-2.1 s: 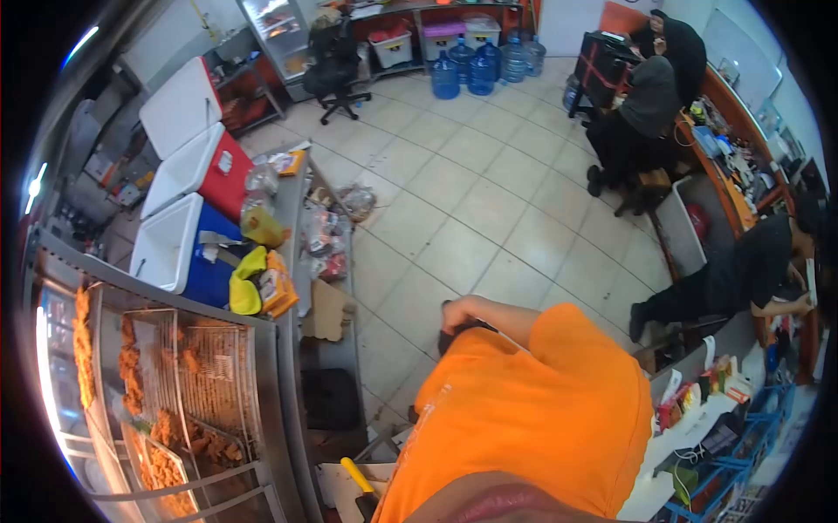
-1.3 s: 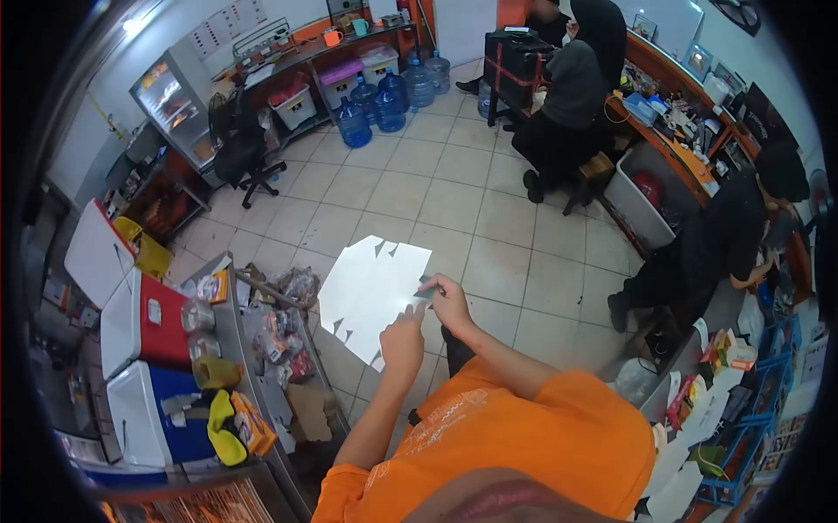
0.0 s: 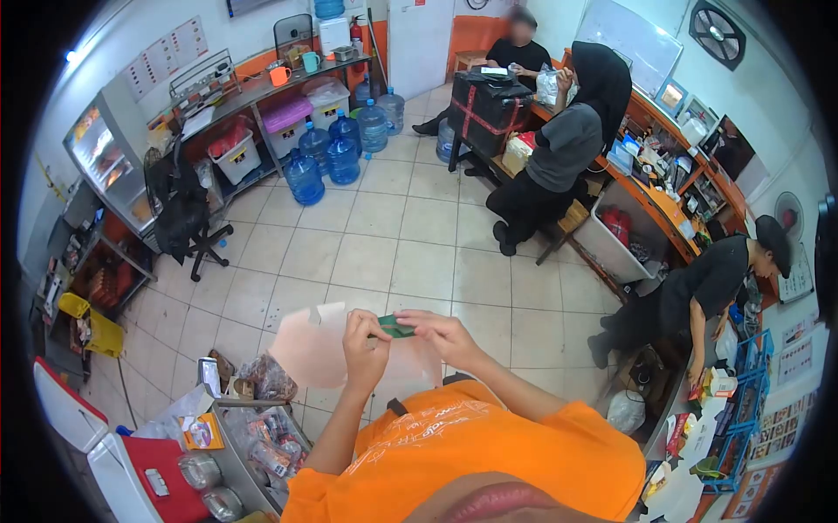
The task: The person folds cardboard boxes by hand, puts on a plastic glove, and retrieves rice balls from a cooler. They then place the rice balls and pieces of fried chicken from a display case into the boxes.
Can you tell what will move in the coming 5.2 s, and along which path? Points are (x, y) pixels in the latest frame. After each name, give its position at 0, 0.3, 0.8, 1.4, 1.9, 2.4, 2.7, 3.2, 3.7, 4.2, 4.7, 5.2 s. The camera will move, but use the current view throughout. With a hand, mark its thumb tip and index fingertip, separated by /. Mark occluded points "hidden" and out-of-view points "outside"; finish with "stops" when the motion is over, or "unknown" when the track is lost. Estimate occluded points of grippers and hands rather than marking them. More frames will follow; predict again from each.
red and white folding cardboard box: (354, 348) (349, 362) (368, 322) (393, 329) (388, 326) (408, 290) (413, 273) (436, 327) (446, 317) (435, 304) (406, 314) (390, 345)
left hand: (386, 337)/(384, 338) (362, 330)/(356, 333) (346, 240)/(354, 233) (416, 238)/(408, 231) (420, 227)/(407, 214) (433, 233)/(416, 206) (461, 257)/(444, 223) (418, 256)/(407, 242) (440, 237)/(439, 241) (417, 236)/(425, 227) (395, 222)/(402, 215) (363, 340)/(355, 322)
right hand: (418, 330)/(402, 325) (389, 322)/(377, 313) (413, 230)/(403, 234) (429, 217)/(421, 220) (424, 227)/(415, 219) (455, 209)/(447, 204) (434, 216)/(433, 204) (436, 278)/(418, 259) (444, 250)/(433, 246) (456, 209)/(447, 201) (438, 221)/(425, 213) (377, 301)/(365, 300)

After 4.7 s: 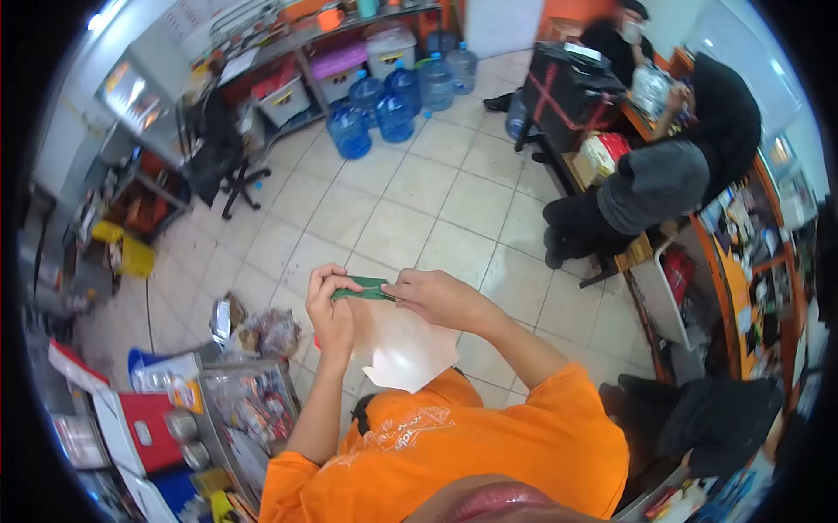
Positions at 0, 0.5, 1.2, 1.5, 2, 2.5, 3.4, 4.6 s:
red and white folding cardboard box: (397, 333) (373, 357) outside outside outside outside outside hidden
left hand: (345, 295)/(355, 287) (303, 397)/(295, 381) outside outside unknown
right hand: (403, 306)/(389, 289) (320, 368)/(310, 361) outside outside outside outside outside outside

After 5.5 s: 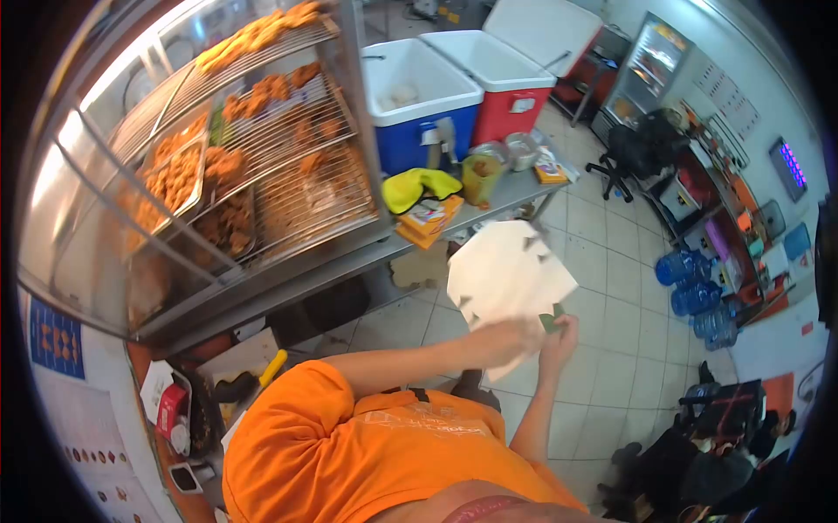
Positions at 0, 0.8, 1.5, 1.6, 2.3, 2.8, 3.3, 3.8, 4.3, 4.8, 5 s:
red and white folding cardboard box: (508, 288) (608, 305) (598, 297) (604, 292) (619, 309) (616, 289) (662, 266) (661, 326) (637, 313) (564, 361) (511, 392)
left hand: (525, 340)/(542, 323) (625, 331)/(633, 331) (604, 317)/(611, 309) (610, 300)/(621, 295) (639, 274)/(643, 274) (636, 265)/(638, 261) (679, 238)/(678, 231) (660, 326)/(671, 310) (644, 290)/(629, 269) (534, 344)/(534, 339) (469, 383)/(464, 376)
right hand: (560, 327)/(557, 322) (651, 340)/(653, 327) (618, 328)/(615, 319) (625, 317)/(621, 308) (654, 294)/(649, 288) (658, 274)/(653, 270) (675, 300)/(681, 300) (670, 318)/(671, 313) (621, 309)/(623, 288) (544, 326)/(532, 327) (473, 356)/(466, 358)

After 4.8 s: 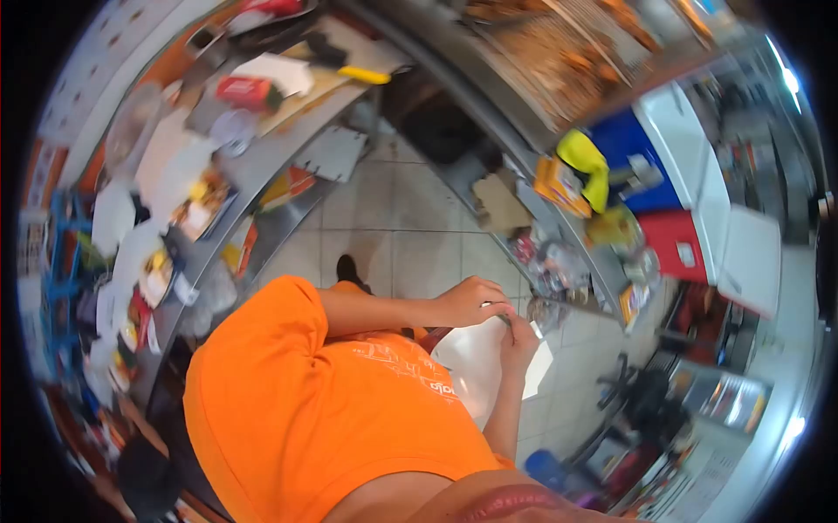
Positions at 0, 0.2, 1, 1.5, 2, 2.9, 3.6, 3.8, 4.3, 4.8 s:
red and white folding cardboard box: (262, 84) (262, 84) (262, 84) (262, 84) (262, 81) (274, 36) stops
red and white folding cardboard box: (484, 360) (458, 310) (367, 69) (351, 62) (334, 1) (272, 75) stops
left hand: (505, 314)/(507, 313) (448, 251)/(451, 245) (305, 62)/(312, 51) (297, 45)/(298, 33) (269, 51)/(235, 60) (241, 115)/(230, 116) (205, 91)/(194, 97) (202, 110)/(191, 113) (194, 164)/(192, 175) (217, 171)/(223, 187)
right hand: (511, 326)/(508, 313) (467, 255)/(462, 248) (352, 18)/(337, 16) (326, 17)/(318, 9) (342, 20)/(338, 14) (319, 11)/(314, 10) (234, 84)/(222, 88) (207, 86)/(202, 91) (183, 150)/(188, 127) (202, 153)/(210, 127)

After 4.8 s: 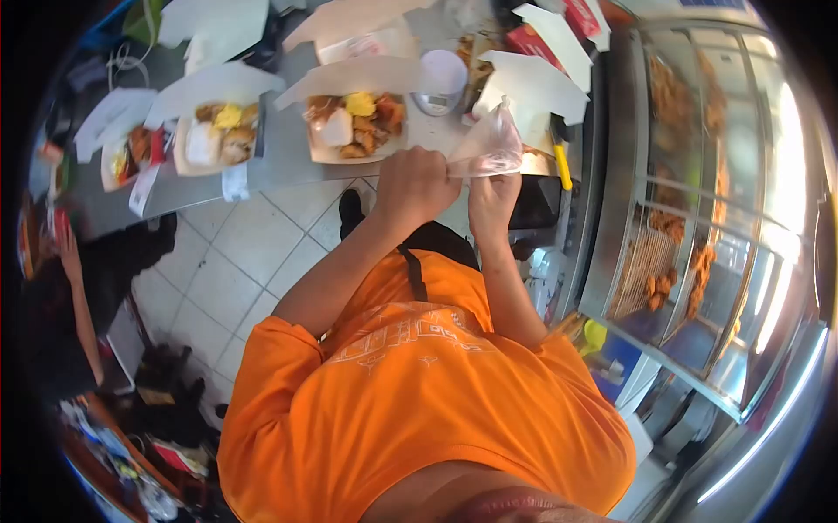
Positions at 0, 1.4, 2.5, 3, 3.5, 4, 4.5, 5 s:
red meal box with chicken and rice: (131, 150) (131, 150) (131, 150) (131, 150) (131, 150) (131, 150) (131, 150) (122, 168)
left hand: (458, 173)/(437, 182) (583, 370)/(580, 360) (642, 381)/(641, 383) (621, 392)/(621, 391) (485, 354)/(484, 343) (351, 311)/(356, 302) (121, 198)/(142, 197) (112, 200)/(124, 194)
right hand: (481, 154)/(501, 123) (624, 371)/(622, 358) (599, 436)/(598, 430) (618, 414)/(612, 407) (602, 372)/(591, 369) (451, 285)/(441, 291) (278, 195)/(277, 202) (245, 196)/(251, 203)

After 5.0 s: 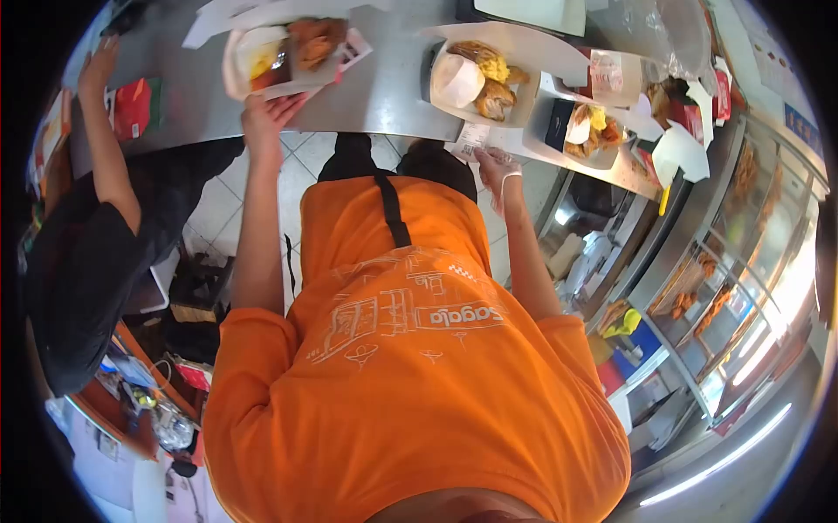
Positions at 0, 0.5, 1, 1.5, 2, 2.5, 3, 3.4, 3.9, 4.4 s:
red meal box with chicken and rice: (288, 55) (248, 52) (241, 55) stops
dark meal box with chicken, egg and rice: (481, 81) (481, 81) (481, 93) (397, 78) (385, 73) (373, 72) (363, 71) (361, 68) (363, 74) (364, 78)
dark meal box with chicken, egg and rice: (588, 132) (588, 132) (588, 132) (588, 132) (590, 130) (513, 118) (549, 149) (521, 138) (531, 155) (531, 158)
white paper receipt: (304, 95) (252, 98) (241, 116) stops
white paper receipt: (471, 139) (472, 139) (473, 141) (395, 129) hidden hidden hidden hidden hidden hidden
left hand: (260, 94)/(280, 90) (251, 96)/(271, 105) (434, 65)/(415, 73) (336, 70)/(332, 80) (313, 81)/(322, 85) (318, 86)/(311, 99) (314, 85)/(304, 99) (308, 87)/(302, 102) (312, 90)/(305, 105) (313, 99)/(305, 106)
right hand: (476, 149)/(473, 156) (473, 149)/(471, 157) (476, 151)/(474, 157) (477, 138)/(476, 134) (557, 126)/(561, 134) (502, 130)/(501, 132) (547, 147)/(550, 140) (511, 138)/(513, 130) (515, 161)/(515, 155) (508, 168)/(512, 158)

